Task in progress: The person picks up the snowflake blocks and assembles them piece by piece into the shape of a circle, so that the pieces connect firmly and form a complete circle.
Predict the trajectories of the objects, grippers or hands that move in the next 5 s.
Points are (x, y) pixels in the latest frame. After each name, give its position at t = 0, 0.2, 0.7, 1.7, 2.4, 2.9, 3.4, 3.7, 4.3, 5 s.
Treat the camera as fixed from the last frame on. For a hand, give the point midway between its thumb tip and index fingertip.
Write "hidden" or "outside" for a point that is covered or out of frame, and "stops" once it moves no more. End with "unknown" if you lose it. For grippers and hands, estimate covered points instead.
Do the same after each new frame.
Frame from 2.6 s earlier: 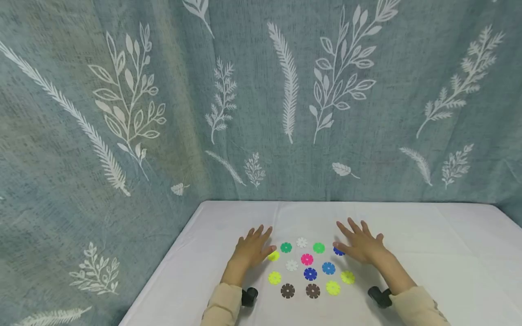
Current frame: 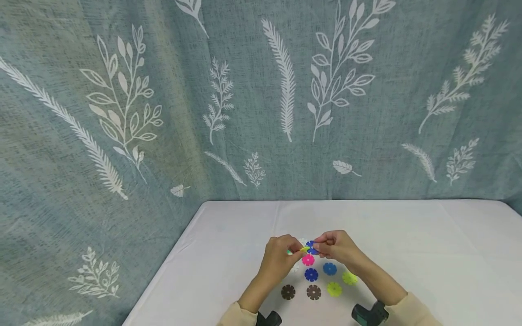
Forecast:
yellow snowflake block: (304, 249) (306, 254) (305, 261) (301, 265) (304, 264) (306, 267) (298, 267) (291, 269) stops
dark blue snowflake block: (312, 247) (312, 249) (310, 255) (307, 256) (310, 256) (311, 255) (305, 259) (298, 260) stops
yellow snowflake block: (350, 278) (350, 278) (350, 278) (350, 274) (321, 253) (316, 251) (309, 251) (306, 253) stops
light blue snowflake block: (329, 268) (329, 268) (329, 268) (329, 268) (329, 268) (329, 268) (329, 268) (329, 268) (331, 267) (317, 252)
right hand: (301, 241) (302, 244) (302, 247) (337, 268) (309, 250) (305, 247) (298, 247) (308, 252) (318, 265) (304, 245)

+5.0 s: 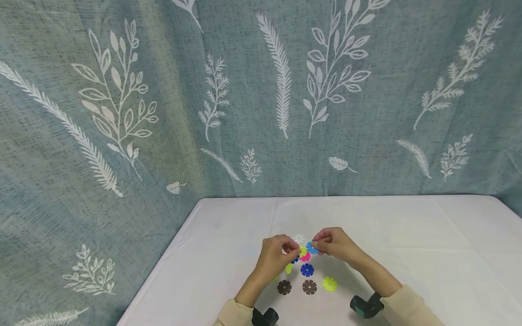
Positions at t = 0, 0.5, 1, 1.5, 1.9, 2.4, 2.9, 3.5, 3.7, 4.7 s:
yellow snowflake block: (289, 268) (289, 269) (291, 283) (285, 285) (286, 285) (291, 279) (293, 279) (294, 286) (292, 284) (286, 285)
dark blue snowflake block: (295, 259) (296, 261) (290, 270) (284, 271) (285, 271) (288, 267) (289, 267) (291, 273) (290, 272) (281, 275)
yellow snowflake block: (303, 252) (303, 254) (298, 261) (290, 262) (290, 262) (293, 256) (294, 256) (295, 262) (294, 260) (283, 264)
light blue snowflake block: (312, 248) (311, 252) (306, 255) (297, 254) (297, 255) (298, 249) (300, 249) (301, 254) (300, 251) (288, 257)
bright green snowflake block: (315, 243) (315, 243) (315, 243) (315, 243) (317, 245) (313, 246) (309, 246) (307, 251) (306, 249) (295, 247)
right hand: (300, 241) (297, 243) (296, 243) (308, 240) (308, 243) (305, 245) (301, 246) (303, 248) (301, 247) (312, 269)

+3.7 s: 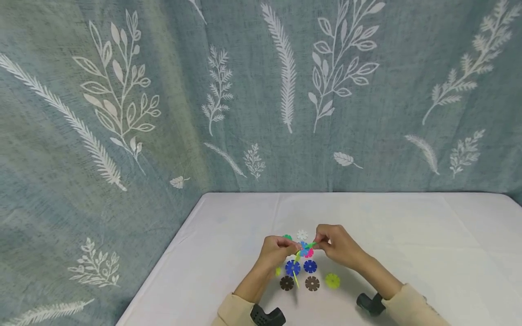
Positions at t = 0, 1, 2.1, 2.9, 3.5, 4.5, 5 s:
yellow snowflake block: (295, 281) (289, 281) (291, 286) (295, 295) (293, 302) (296, 297) (306, 295)
dark blue snowflake block: (293, 268) (284, 271) (287, 274) (289, 283) (285, 289) (287, 288) (295, 286)
yellow snowflake block: (298, 256) (287, 260) (289, 263) (292, 272) (285, 277) (287, 276) (293, 275)
light blue snowflake block: (303, 248) (292, 253) (294, 257) (296, 264) (287, 266) (285, 265) (292, 264)
bright green snowflake block: (310, 245) (299, 244) (302, 246) (307, 255) (295, 258) (291, 255) (297, 254)
yellow snowflake block: (333, 281) (333, 281) (313, 244) (313, 253) (302, 252) (297, 248) (303, 246)
brown snowflake block: (312, 283) (312, 283) (312, 283) (312, 283) (312, 283) (315, 260) (313, 244)
right hand: (304, 243) (315, 266) (300, 236) (299, 243) (298, 245) (304, 258) (302, 244)

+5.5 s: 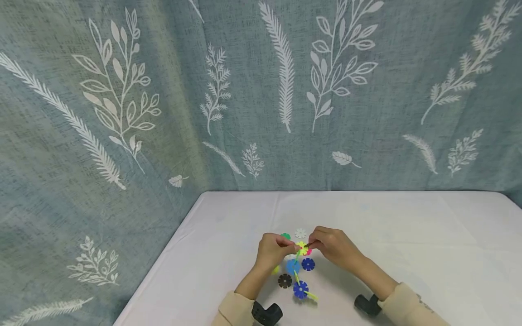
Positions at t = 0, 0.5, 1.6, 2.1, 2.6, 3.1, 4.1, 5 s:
yellow snowflake block: (312, 296) (305, 298) (300, 296) (302, 300) (300, 299) (311, 308) (311, 304) (321, 297)
dark blue snowflake block: (301, 290) (295, 294) (289, 293) (292, 296) (289, 295) (300, 307) (300, 305) (309, 300)
yellow snowflake block: (297, 278) (290, 282) (284, 282) (286, 285) (284, 283) (291, 297) (290, 297) (298, 293)
light blue snowflake block: (293, 267) (286, 272) (279, 273) (282, 276) (281, 274) (284, 286) (282, 288) (289, 286)
bright green snowflake block: (298, 257) (290, 262) (282, 263) (285, 264) (285, 264) (284, 275) (281, 277) (287, 275)
yellow snowflake block: (302, 248) (295, 257) (286, 256) (290, 257) (290, 258) (285, 264) (280, 265) (284, 263)
brown snowflake block: (308, 245) (302, 246) (293, 245) (297, 247) (297, 249) (292, 257) (286, 257) (288, 253)
dark blue snowflake block: (308, 264) (308, 264) (310, 248) (307, 245) (304, 247) (300, 250) (293, 249) (295, 245)
pink snowflake block: (308, 252) (308, 252) (308, 252) (308, 252) (308, 252) (309, 251) (310, 250) (302, 241)

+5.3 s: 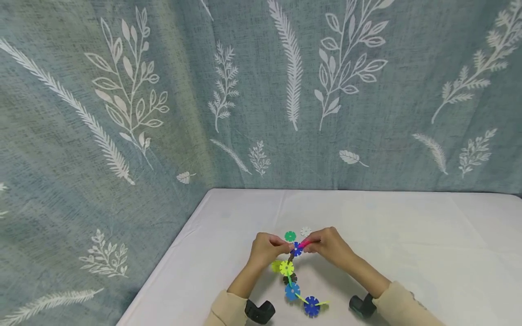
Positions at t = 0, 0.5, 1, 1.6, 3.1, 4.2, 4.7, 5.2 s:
yellow snowflake block: (322, 304) (317, 307) (308, 305) (319, 299) (323, 282) (325, 281) (326, 280) (321, 278)
dark blue snowflake block: (312, 306) (308, 312) (298, 310) (309, 305) (318, 293) (319, 293) (322, 291) (317, 290)
yellow snowflake block: (301, 299) (295, 307) (287, 306) (298, 302) (308, 297) (309, 296) (312, 294) (308, 294)
light blue snowflake block: (292, 292) (286, 302) (277, 301) (288, 297) (297, 298) stops
bright green snowflake block: (290, 280) (282, 290) (272, 291) (282, 287) (288, 293) (289, 291) (292, 292) (288, 293)
yellow snowflake block: (286, 268) (277, 280) (268, 280) (277, 277) (280, 286) (280, 284) (283, 285) (279, 286)
brown snowflake block: (291, 257) (280, 269) (269, 269) (279, 266) (277, 274) (278, 273) (281, 273) (276, 275)
dark blue snowflake block: (297, 249) (285, 260) (273, 261) (282, 257) (276, 263) (276, 262) (279, 262) (274, 264)
pink snowflake block: (304, 244) (293, 250) (281, 251) (290, 247) (283, 253) (281, 252) (284, 252) (280, 254)
brown snowflake block: (290, 279) (290, 279) (287, 278) (304, 243) (289, 247) (287, 245) (290, 245) (285, 247)
white snowflake block: (294, 256) (294, 256) (294, 256) (294, 256) (294, 256) (300, 248) (298, 242) (293, 244)
left hand: (281, 242) (280, 248) (268, 249) (277, 246) (275, 242) (271, 241) stops
right hand: (291, 246) (281, 251) (277, 274) (295, 238) (284, 242) (289, 243) (289, 240) (284, 244)

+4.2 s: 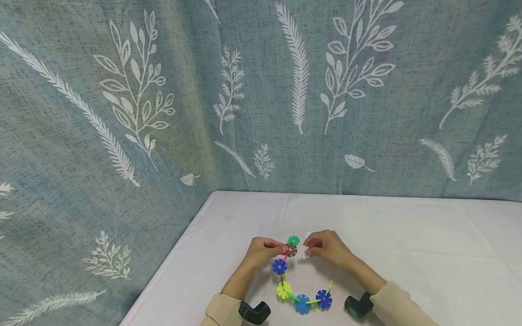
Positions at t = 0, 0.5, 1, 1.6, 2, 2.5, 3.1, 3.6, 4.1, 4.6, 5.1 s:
yellow snowflake block: (329, 287) (330, 286) (326, 284) (325, 284) (321, 288) (326, 293) (336, 295) (332, 288) (335, 282) (332, 280) (333, 278)
dark blue snowflake block: (324, 300) (326, 297) (322, 296) (321, 299) (318, 302) (321, 304) (331, 305) (330, 301) (336, 296) (333, 290) (333, 290)
yellow snowflake block: (313, 302) (316, 301) (312, 300) (312, 305) (309, 307) (311, 307) (320, 308) (320, 307) (328, 302) (327, 296) (327, 296)
light blue snowflake block: (303, 304) (306, 305) (302, 305) (302, 309) (298, 311) (301, 310) (309, 311) (310, 312) (319, 310) (319, 305) (319, 305)
bright green snowflake block: (293, 297) (296, 298) (292, 298) (292, 305) (289, 307) (290, 306) (300, 306) (300, 307) (309, 307) stops
yellow snowflake block: (284, 290) (287, 290) (283, 291) (282, 301) (279, 302) (281, 298) (290, 298) (290, 300) (298, 305) stops
brown snowflake block: (281, 278) (285, 279) (280, 280) (276, 290) (273, 290) (278, 287) (286, 286) (287, 289) (292, 294) stops
dark blue snowflake block: (280, 266) (283, 267) (278, 268) (273, 278) (270, 278) (275, 276) (284, 274) (283, 278) (286, 283) stops
pink snowflake block: (285, 256) (289, 257) (284, 259) (276, 268) (273, 269) (279, 266) (287, 265) (287, 269) stops
brown snowflake block: (292, 250) (294, 249) (290, 252) (281, 261) (278, 263) (284, 260) (293, 259) (292, 262) (288, 260) (282, 259) (282, 259)
white snowflake block: (304, 253) (303, 247) (297, 249) (290, 253) (285, 253) (290, 252) (301, 251) (300, 256) (295, 254) (289, 254) (289, 254)
yellow snowflake block: (281, 272) (281, 272) (281, 272) (281, 272) (281, 271) (309, 259) (311, 246) (308, 250) (304, 249) (297, 247) (297, 248)
left hand: (275, 245) (277, 245) (275, 247) (277, 251) (273, 253) (280, 249) (288, 249) (287, 251) (289, 242) (281, 243) (282, 244)
right hand: (293, 247) (293, 244) (288, 249) (282, 253) (271, 267) (297, 253) (299, 240) (295, 243) (295, 238) (298, 233) (304, 237)

